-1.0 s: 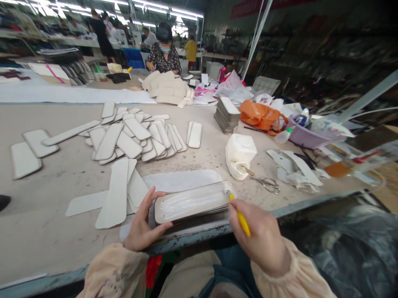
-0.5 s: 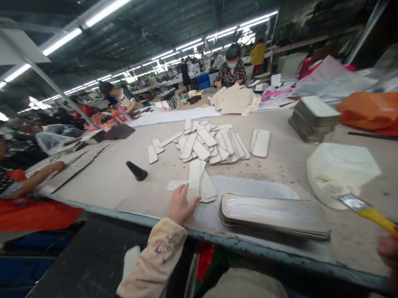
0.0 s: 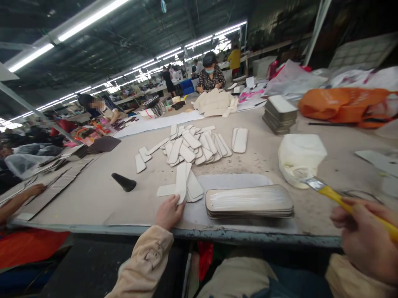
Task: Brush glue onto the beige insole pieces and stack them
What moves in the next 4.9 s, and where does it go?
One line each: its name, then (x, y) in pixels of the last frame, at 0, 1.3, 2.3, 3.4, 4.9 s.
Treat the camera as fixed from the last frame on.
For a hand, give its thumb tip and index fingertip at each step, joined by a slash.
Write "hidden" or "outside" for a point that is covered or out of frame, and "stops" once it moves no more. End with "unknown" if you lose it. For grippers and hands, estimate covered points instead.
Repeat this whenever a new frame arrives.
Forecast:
yellow-handled glue brush: (345, 203) (297, 192) (291, 192) (299, 197) (341, 214)
white liner strip: (181, 182) (241, 198) (240, 199) (238, 199) (270, 176)
beige insole piece: (249, 199) (249, 199) (249, 199) (249, 199) (292, 179)
left hand: (182, 203)/(180, 197) (213, 200)/(206, 187) (211, 200)/(205, 192) (214, 199)/(205, 192) (268, 136)/(266, 140)
right hand: (352, 206)/(340, 201) (281, 194)/(288, 189) (282, 195)/(285, 187) (282, 203)/(288, 197) (322, 213)/(336, 216)

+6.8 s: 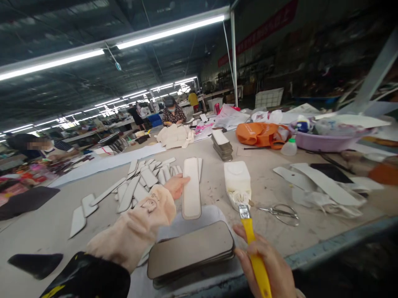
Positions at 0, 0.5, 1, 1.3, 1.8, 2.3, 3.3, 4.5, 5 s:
yellow-handled glue brush: (251, 240) (244, 230) (238, 262) (200, 263) (176, 253) (210, 252) (198, 272) hidden (271, 225)
white liner strip: (192, 188) (197, 171) stops
left hand: (195, 179)/(193, 177) (192, 158)/(190, 158) (152, 293)/(154, 233) (158, 287)/(152, 237) (158, 282)/(147, 236) (160, 279)/(148, 236) (161, 277)/(151, 238) (131, 258)/(127, 251) (122, 257)/(124, 259)
right hand: (242, 251)/(250, 259) (237, 245)/(244, 247) (238, 268)/(234, 258) (196, 259)/(197, 259) (173, 249)/(177, 255) (203, 247)/(206, 247) (196, 277)/(195, 282) unknown

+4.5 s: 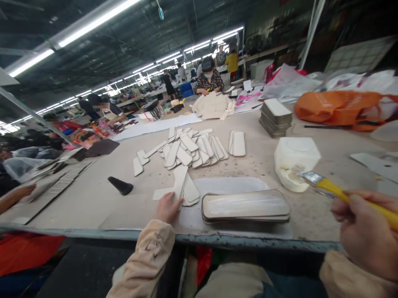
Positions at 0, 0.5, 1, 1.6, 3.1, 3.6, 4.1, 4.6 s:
yellow-handled glue brush: hidden (366, 206) (358, 200) (327, 203) (297, 203) (297, 199) stops
white liner strip: (178, 184) (178, 188) (206, 188) (253, 202) (241, 204) stops
left hand: (181, 198)/(177, 193) (176, 196)/(176, 198) (193, 191)/(193, 192) (228, 194)/(228, 199) (209, 206)/(206, 195) (210, 205)/(204, 194) (209, 206)/(205, 194) (206, 210)/(204, 197)

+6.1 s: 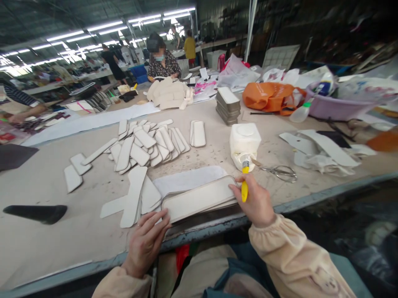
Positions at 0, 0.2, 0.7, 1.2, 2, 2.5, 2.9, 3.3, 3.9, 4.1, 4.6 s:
yellow-handled glue brush: (245, 180) (244, 182) (222, 191) (232, 192) (247, 181) (312, 174) (331, 178) (345, 181) (353, 181) (343, 181) (336, 181)
white liner strip: (200, 199) (200, 198) (190, 202) (191, 200) (196, 193) (203, 192) (227, 204) (235, 206) (236, 212) stops
beige insole piece: (200, 200) (200, 200) (200, 200) (200, 200) (203, 205) (239, 220) (295, 244) (323, 250) (329, 254) (321, 250) (317, 248)
left hand: (165, 226)/(170, 219) (166, 226)/(171, 219) (165, 226)/(171, 218) (165, 228)/(170, 219) (164, 231)/(169, 219) (207, 219)/(200, 217) (253, 243)/(250, 239) (279, 282)/(264, 264) (284, 283)/(266, 264) stops
right hand: (233, 185)/(238, 182) (232, 186)/(238, 182) (213, 204)/(214, 201) (219, 209)/(224, 202) (233, 187)/(242, 184) (280, 185)/(305, 179) (305, 180)/(320, 179) (319, 183)/(332, 182) (326, 185)/(340, 183) (316, 186)/(332, 183) (311, 187)/(328, 184)

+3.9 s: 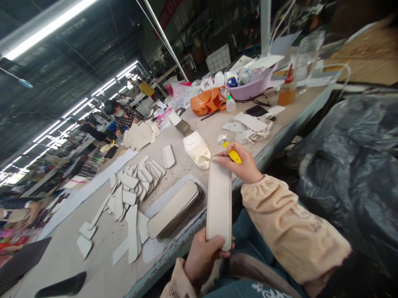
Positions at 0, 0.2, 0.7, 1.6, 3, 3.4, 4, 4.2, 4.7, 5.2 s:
yellow-handled glue brush: (231, 151) (229, 153) (227, 154) (220, 159) (210, 167) (189, 186) (157, 215) (158, 216) (184, 193) (146, 236)
white liner strip: (220, 203) (219, 203) (221, 203) (225, 204) (166, 160) stops
beige insole piece: (220, 203) (218, 203) (217, 203) (210, 206) hidden hidden hidden hidden hidden hidden
right hand: (218, 161)/(228, 154) (217, 164)/(227, 156) (217, 165)/(226, 158) (210, 168)/(219, 164) (205, 174)/(209, 171) unknown

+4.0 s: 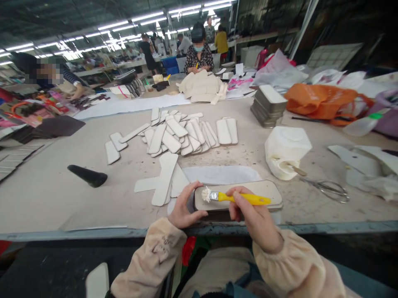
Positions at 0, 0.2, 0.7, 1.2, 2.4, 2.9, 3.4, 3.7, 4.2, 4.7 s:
yellow-handled glue brush: (236, 197) (229, 195) (304, 205) (214, 210) (270, 196) (317, 194) (376, 191) (357, 190) (309, 194) (294, 193)
white liner strip: (164, 179) (164, 179) (164, 179) (164, 179) (164, 179) (166, 173) (159, 174) (222, 179) (245, 192) (241, 194)
left hand: (206, 213)/(199, 183) (205, 212)/(195, 180) (205, 210)/(196, 181) (205, 212)/(191, 179) (207, 217)/(193, 181) (168, 184)/(163, 179) (152, 177)/(155, 184) (208, 180)/(205, 186) (218, 179)/(220, 179) (192, 207)/(197, 200)
right hand: (235, 192)/(228, 196) (229, 190)/(226, 197) (286, 198)/(286, 195) (209, 207)/(206, 212) (265, 192)/(263, 199) unknown

